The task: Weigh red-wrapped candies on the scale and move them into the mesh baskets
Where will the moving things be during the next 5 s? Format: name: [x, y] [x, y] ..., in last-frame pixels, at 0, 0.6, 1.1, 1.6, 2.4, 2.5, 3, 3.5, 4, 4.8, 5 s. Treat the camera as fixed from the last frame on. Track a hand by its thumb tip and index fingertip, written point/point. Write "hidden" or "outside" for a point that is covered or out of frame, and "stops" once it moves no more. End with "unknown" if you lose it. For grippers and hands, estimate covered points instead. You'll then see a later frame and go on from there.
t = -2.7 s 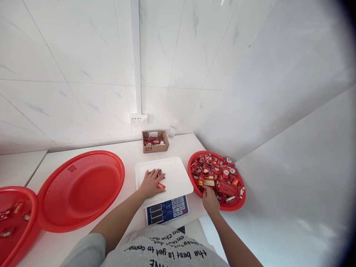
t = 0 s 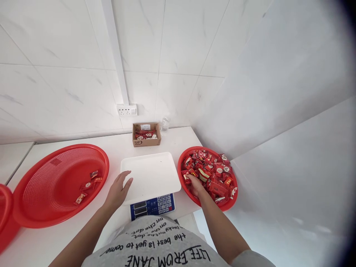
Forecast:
red and gold wrapped candy: [187, 178] [163, 181] [156, 178] [156, 177] [147, 178] [149, 177] [149, 177] [149, 177] [155, 174] [152, 185] [152, 185]
dark red wrapped candy: hidden [157, 178] [142, 180] [141, 183] [143, 187] [146, 188] [143, 185] [143, 179] [140, 180] [137, 181] [137, 180]
small orange-red candy: hidden [167, 189] [156, 185] [156, 184] [158, 189] [156, 195] [160, 187] [156, 173] stops
left hand: [130, 178]/[131, 172] [154, 177]/[158, 178] [139, 174]/[144, 177] [140, 181]/[143, 183] [145, 187]/[146, 185] [148, 190]/[147, 189] [140, 186]/[140, 182] [143, 184]/[142, 178] [158, 182]/[159, 168] [156, 196]/[156, 186] [156, 197]/[156, 187]
right hand: [186, 175]/[185, 176] [164, 182]/[162, 182] [153, 179]/[154, 181] [154, 181]/[158, 169] [152, 180]/[153, 180] [149, 186]/[151, 190] [157, 180]/[158, 181] [158, 175]/[158, 171] [179, 183]/[179, 178] [185, 185]/[184, 179] [184, 184]/[182, 180]

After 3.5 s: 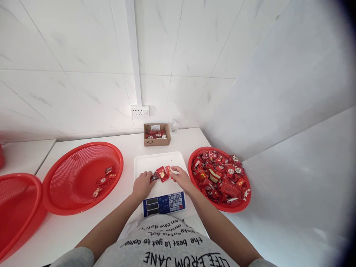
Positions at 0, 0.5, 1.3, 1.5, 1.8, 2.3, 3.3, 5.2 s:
red and gold wrapped candy: [162, 174] [166, 172] [164, 182] [164, 182] [163, 185] [162, 185] [163, 183] [153, 178]
dark red wrapped candy: [154, 177] [153, 177] [150, 178] [150, 177] [150, 179] [151, 177] hidden [159, 167]
left hand: [155, 181]/[154, 176] [170, 179]/[170, 166] [168, 193]/[168, 184] [169, 194]/[168, 184] [167, 195]/[167, 187] [160, 195]/[162, 188] [167, 187]/[165, 171] [102, 165]/[94, 157]
right hand: [170, 173]/[170, 169] [191, 181]/[191, 177] [196, 185]/[194, 179] [195, 183]/[193, 180] [197, 184]/[194, 182] [201, 169]/[197, 170] [202, 178]/[201, 178] [199, 181]/[198, 181]

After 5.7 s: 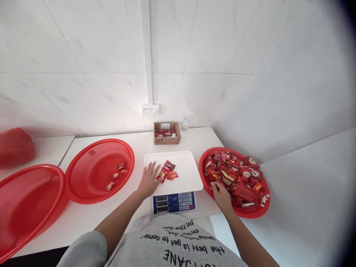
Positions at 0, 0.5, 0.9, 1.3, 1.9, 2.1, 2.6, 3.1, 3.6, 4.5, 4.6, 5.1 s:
red mesh basket: [100, 171] [98, 172] [59, 212] stops
red mesh basket: [27, 208] [27, 208] [43, 179] [107, 151] [113, 151] [119, 150] stops
red and gold wrapped candy: [162, 176] [162, 176] [162, 176] [162, 176] [162, 176] [162, 176] [163, 171] [132, 148] [129, 154] stops
dark red wrapped candy: [169, 165] [169, 165] [169, 165] [169, 165] [169, 165] [169, 165] [169, 165] [169, 165] [169, 165] [116, 147] stops
small orange-red candy: [172, 176] [172, 176] [172, 176] [172, 176] [172, 176] [172, 176] [172, 176] [172, 176] [173, 172] [112, 161] stops
small orange-red candy: hidden hidden hidden hidden hidden hidden hidden hidden hidden hidden [214, 181] [174, 178]
left hand: [161, 177]/[160, 166] [78, 184]/[73, 179] [81, 178]/[76, 175] [88, 179]/[98, 171] [125, 172]/[129, 166] [138, 167]/[139, 161] [173, 176]/[173, 164] [141, 145]/[139, 143] [177, 176]/[177, 167] [134, 165]/[134, 164] [132, 165]/[133, 164] [152, 179]/[152, 172]
right hand: [212, 183]/[210, 183] [211, 182]/[208, 183] [211, 182]/[208, 184] [211, 183]/[209, 185] [210, 182]/[208, 183] [211, 182]/[208, 184] [211, 181]/[208, 184] [211, 181]/[207, 184] [211, 181]/[208, 184] [210, 180]/[209, 187] [212, 179]/[211, 185] [193, 168]/[190, 164]

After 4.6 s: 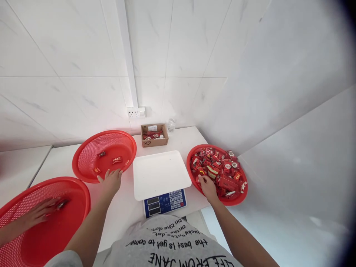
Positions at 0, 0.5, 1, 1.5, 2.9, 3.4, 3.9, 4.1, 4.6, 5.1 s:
small orange-red candy: [201, 177] [164, 179] [161, 178] [158, 177] stops
long red wrapped candy: hidden hidden hidden hidden hidden hidden [175, 191] [166, 193] [157, 179] hidden
handful of dark red candies: hidden hidden hidden hidden hidden [202, 159] [173, 174] [165, 176] [174, 170] [176, 171]
left hand: [120, 171]/[121, 170] [142, 183]/[142, 176] [167, 189]/[167, 179] [175, 186]/[172, 177] [182, 193]/[178, 185] [155, 170]/[146, 163] [178, 177]/[176, 174] [166, 180]/[167, 177] [156, 175]/[157, 173] unknown
right hand: [199, 175]/[199, 181] [181, 167]/[178, 164] [210, 175]/[207, 174] [198, 163]/[198, 155] [194, 167]/[193, 161] [201, 159]/[200, 155] [175, 175]/[173, 172] [164, 179]/[163, 175] [173, 167]/[175, 167] [175, 170]/[176, 169]

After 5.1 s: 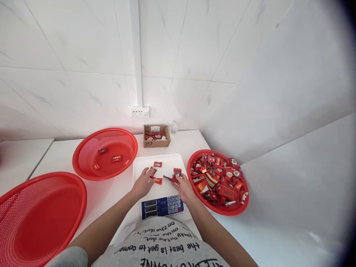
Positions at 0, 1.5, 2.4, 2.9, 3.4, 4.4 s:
red mesh basket: [39, 219] [39, 219] [39, 219] [19, 231] [58, 194] [103, 151]
red mesh basket: [105, 154] [105, 154] [105, 154] [107, 154] [68, 206] [68, 206]
handful of dark red candies: [176, 175] [167, 172] [164, 174] stops
right hand: [175, 174]/[176, 173] [170, 176]/[167, 166] [191, 184]/[191, 179] stops

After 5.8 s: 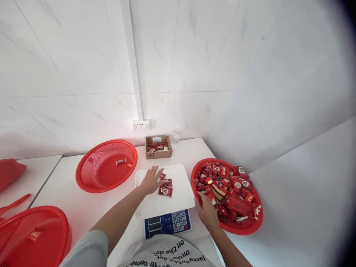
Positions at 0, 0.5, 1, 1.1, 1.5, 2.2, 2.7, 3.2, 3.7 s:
small red wrapped candy: [162, 176] [162, 186] hidden hidden hidden hidden hidden hidden hidden
handful of dark red candies: [166, 188] [161, 190] [120, 168] [116, 175] stops
left hand: [165, 181]/[162, 170] [168, 190]/[166, 189] [129, 165]/[121, 160] [131, 170]/[123, 162] [145, 183]/[142, 174] [146, 188]/[144, 182] [147, 192]/[145, 186] [155, 191]/[154, 186] [155, 194]/[156, 189]
right hand: [197, 198]/[197, 193] [197, 198]/[197, 192] [199, 194]/[195, 192] [198, 195]/[193, 190] [201, 194]/[203, 182] [199, 185]/[200, 172] [200, 185]/[199, 178] [208, 187]/[207, 183] [221, 184]/[220, 180]

